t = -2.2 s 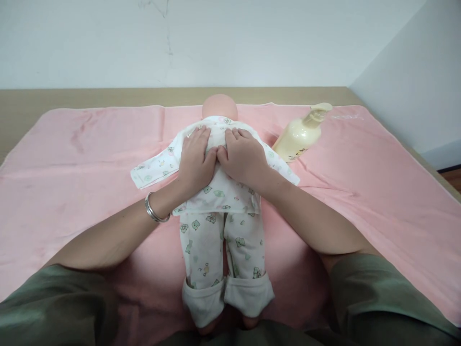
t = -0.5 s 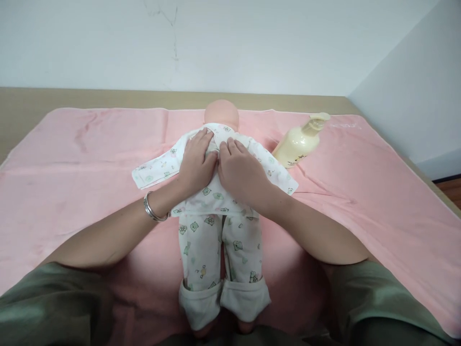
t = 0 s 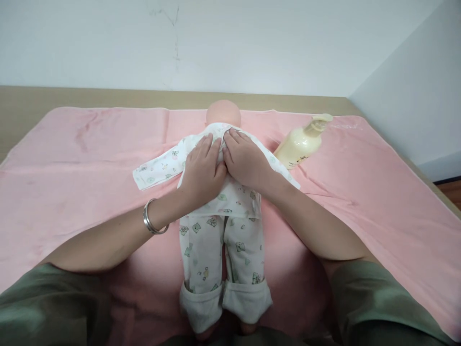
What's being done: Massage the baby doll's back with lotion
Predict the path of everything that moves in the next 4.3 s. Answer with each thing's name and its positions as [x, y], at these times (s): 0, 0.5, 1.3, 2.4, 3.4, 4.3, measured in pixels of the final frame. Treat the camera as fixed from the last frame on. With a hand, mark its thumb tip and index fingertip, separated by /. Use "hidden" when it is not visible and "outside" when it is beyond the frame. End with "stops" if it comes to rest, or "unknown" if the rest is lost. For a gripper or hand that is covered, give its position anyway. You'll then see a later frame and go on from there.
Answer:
left hand: [220, 162]/[220, 139] [216, 148]/[216, 133] stops
right hand: [225, 147]/[222, 135] [223, 158]/[221, 139] [225, 156]/[223, 137] [226, 148]/[223, 137] stops

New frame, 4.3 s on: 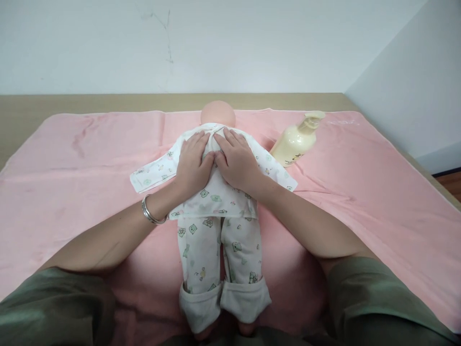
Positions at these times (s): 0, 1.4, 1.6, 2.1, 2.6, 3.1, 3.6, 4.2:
left hand: [210, 151]/[213, 133] [214, 160]/[218, 140] [210, 150]/[209, 133] [212, 155]/[209, 138] [210, 157]/[211, 140] [207, 150]/[205, 135] [210, 150]/[214, 133] [208, 160]/[215, 140]
right hand: [218, 151]/[214, 134] [219, 149]/[218, 130] [222, 154]/[219, 138] [220, 149]/[224, 129] [217, 148]/[219, 129] [217, 152]/[217, 136] [216, 158]/[216, 140] [216, 154]/[213, 135]

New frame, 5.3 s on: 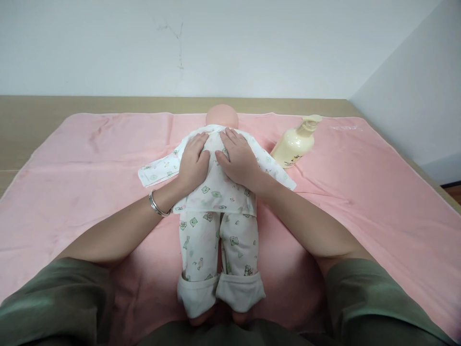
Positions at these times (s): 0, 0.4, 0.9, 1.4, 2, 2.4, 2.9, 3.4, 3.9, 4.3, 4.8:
left hand: [205, 151]/[212, 134] [205, 151]/[210, 134] [212, 159]/[215, 140] [209, 150]/[211, 134] [212, 146]/[213, 134] [216, 155]/[218, 140] [212, 152]/[213, 137] [213, 150]/[217, 133] [212, 148]/[216, 132] [210, 150]/[213, 135] [209, 152]/[211, 136]

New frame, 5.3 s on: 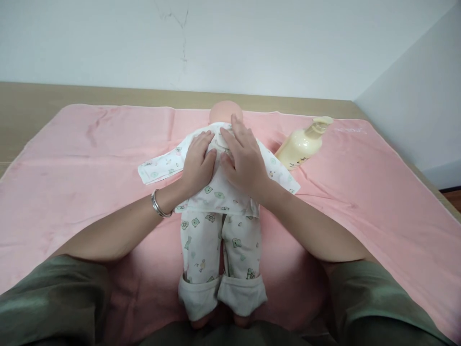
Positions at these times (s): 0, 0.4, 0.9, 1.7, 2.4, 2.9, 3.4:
left hand: [212, 150]/[218, 133] [213, 150]/[217, 134] [213, 151]/[218, 133] [250, 92]/[273, 101] [272, 95]/[291, 112] [187, 73]/[212, 62] outside
right hand: [226, 153]/[216, 132] [231, 147]/[220, 125] [224, 155]/[215, 136] [349, 57]/[360, 3] [287, 107]/[286, 116] [283, 110]/[288, 102] [280, 114]/[288, 103]

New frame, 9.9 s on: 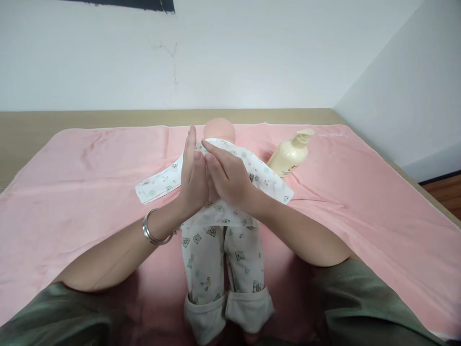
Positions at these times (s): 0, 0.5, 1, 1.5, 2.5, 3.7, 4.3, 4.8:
left hand: [200, 147]/[202, 127] [211, 158]/[211, 145] [211, 162]/[209, 148] [205, 163]/[207, 149] [203, 163]/[208, 151] [213, 169]/[214, 152] [216, 169]/[219, 151] unknown
right hand: [205, 157]/[194, 143] [220, 156]/[216, 146] [220, 156]/[218, 143] [219, 156]/[216, 142] [210, 179]/[202, 159] [221, 157]/[225, 140] [224, 155]/[226, 140] [216, 171]/[219, 150]

